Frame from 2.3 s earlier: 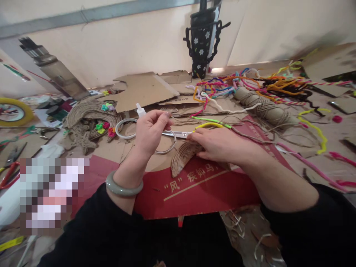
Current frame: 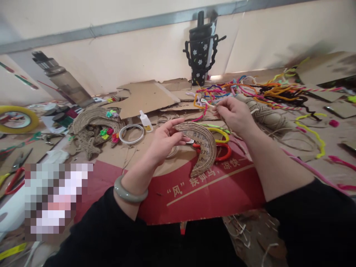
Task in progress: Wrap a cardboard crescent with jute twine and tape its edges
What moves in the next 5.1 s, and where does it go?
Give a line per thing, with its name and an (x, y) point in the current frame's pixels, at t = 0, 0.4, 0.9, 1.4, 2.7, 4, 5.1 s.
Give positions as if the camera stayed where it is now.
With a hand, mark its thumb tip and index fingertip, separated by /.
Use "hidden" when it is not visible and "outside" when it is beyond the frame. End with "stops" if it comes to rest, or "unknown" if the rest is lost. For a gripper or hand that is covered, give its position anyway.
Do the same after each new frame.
twine-wrapped cardboard crescent: (206, 145) (207, 148) (211, 147) (210, 141) (207, 151) (201, 135) (199, 136)
left hand: (184, 134)/(185, 121) (186, 135)/(186, 122) (185, 133)/(187, 126) (181, 133)/(182, 124) (182, 133)/(183, 122) (191, 134)/(183, 127) (187, 135)/(182, 126)
right hand: (215, 110)/(210, 111) (198, 125)/(195, 127) (199, 124)/(196, 126) (207, 116)/(199, 115) (193, 128)/(193, 131) (194, 130)/(194, 134) (192, 130)/(195, 134)

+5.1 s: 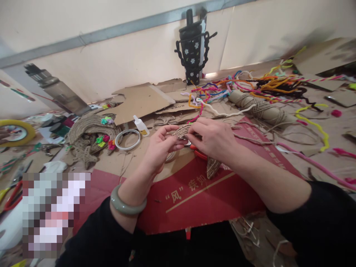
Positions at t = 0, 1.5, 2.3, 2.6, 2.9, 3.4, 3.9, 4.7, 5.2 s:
twine-wrapped cardboard crescent: (196, 137) (190, 131) (192, 129) (194, 132) (196, 142) (185, 131) (185, 128) (187, 131) (186, 134)
left hand: (183, 137)/(178, 129) (179, 136)/(173, 128) (179, 136)/(173, 128) (181, 135)/(176, 128) (187, 143)/(186, 138) (184, 142)/(182, 139) (183, 140)/(181, 136) (187, 146)/(185, 138) (190, 142)/(189, 139)
right hand: (188, 132)/(192, 136) (189, 129)/(191, 132) (191, 129)/(188, 124) (191, 131)/(185, 124) (188, 139)/(181, 135) (191, 135)/(189, 138) (189, 131)/(191, 136) (191, 132)/(187, 119) (192, 136)/(187, 129)

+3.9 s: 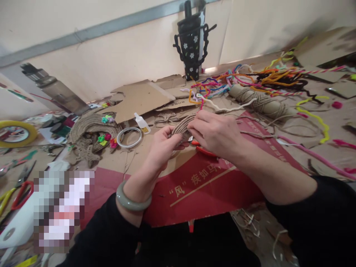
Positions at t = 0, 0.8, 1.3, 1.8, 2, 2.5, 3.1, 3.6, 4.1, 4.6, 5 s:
left hand: (184, 136)/(183, 132) (188, 142)/(187, 134) (191, 138)/(191, 135) (190, 137)/(189, 135) (189, 136)/(188, 136) (188, 137)/(187, 137) (188, 141)/(188, 133) (194, 134)/(186, 135) (192, 134)/(187, 135) unknown
right hand: (191, 127)/(192, 132) (192, 128)/(187, 115) (193, 132)/(188, 125) (193, 128)/(194, 131) (193, 128)/(195, 131) (192, 126)/(193, 129) stops

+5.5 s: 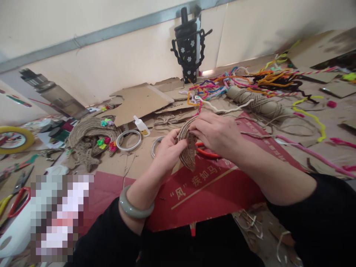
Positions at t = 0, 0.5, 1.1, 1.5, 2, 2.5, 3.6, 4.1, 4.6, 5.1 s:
twine-wrapped cardboard crescent: (186, 132) (185, 134) (185, 132) (189, 133) (188, 132) (185, 132) (184, 133) (188, 141) (183, 136) (184, 137)
left hand: (192, 139)/(190, 132) (186, 136)/(184, 139) (188, 135)/(184, 136) (193, 137)/(188, 139) (190, 135)/(186, 138) (188, 133)/(184, 136) (186, 133)/(185, 135) (194, 139)/(191, 141) (189, 135)/(188, 136) (190, 136)/(189, 137)
right hand: (192, 128)/(193, 131) (189, 133)/(190, 135) (191, 128)/(189, 129) (190, 132)/(187, 127) (189, 129)/(186, 123) (191, 127)/(190, 131) (193, 126)/(192, 128) (194, 133)/(188, 126) (194, 126)/(191, 126) (192, 126)/(191, 131)

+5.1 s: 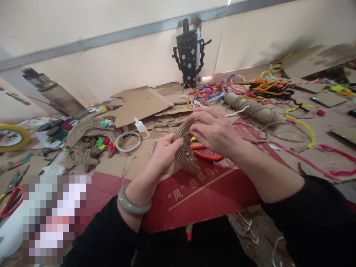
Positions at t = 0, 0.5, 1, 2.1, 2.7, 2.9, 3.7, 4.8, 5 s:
twine-wrapped cardboard crescent: (183, 140) (183, 139) (181, 136) (179, 144) (183, 151) (184, 152) (185, 150) (183, 153) (183, 154)
left hand: (188, 139)/(188, 140) (188, 138)/(187, 139) (186, 136)/(185, 136) (184, 136)/(180, 139) (187, 138)/(185, 140) (186, 139)/(185, 141) (188, 138)/(185, 142) (185, 140)/(182, 140) (185, 139)/(182, 140)
right hand: (191, 130)/(189, 134) (192, 128)/(191, 133) (197, 123)/(193, 116) (202, 118)/(199, 121) (189, 131)/(190, 132) (189, 130)/(191, 133) (191, 131)/(186, 124) (192, 130)/(191, 135) (192, 129)/(191, 134)

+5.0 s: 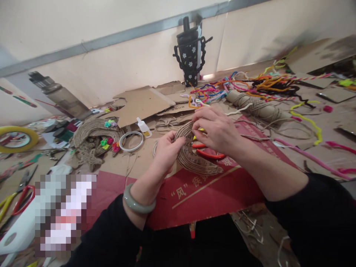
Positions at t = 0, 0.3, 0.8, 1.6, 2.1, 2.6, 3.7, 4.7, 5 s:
twine-wrapped cardboard crescent: (186, 153) (186, 153) (192, 162) (197, 165) (199, 167) (193, 167) (192, 153) (186, 135) (183, 132)
red and yellow handled scissors: (196, 144) (196, 144) (196, 144) (196, 144) (196, 144) (196, 144) (197, 142) (192, 124) (191, 125)
left hand: (188, 138)/(184, 139) (187, 138)/(184, 137) (191, 140)/(187, 138) (192, 138)/(189, 138) (192, 140)/(189, 141) (194, 140)/(193, 140) (172, 125)/(170, 128) (158, 119)/(155, 118) (159, 120)/(155, 118)
right hand: (194, 127)/(193, 133) (195, 126)/(196, 127) (192, 133)/(188, 126) (191, 133)/(194, 138) (192, 131)/(193, 134) (192, 136)/(193, 136) (201, 145)/(197, 139) (197, 137)/(190, 127) (195, 136)/(189, 128)

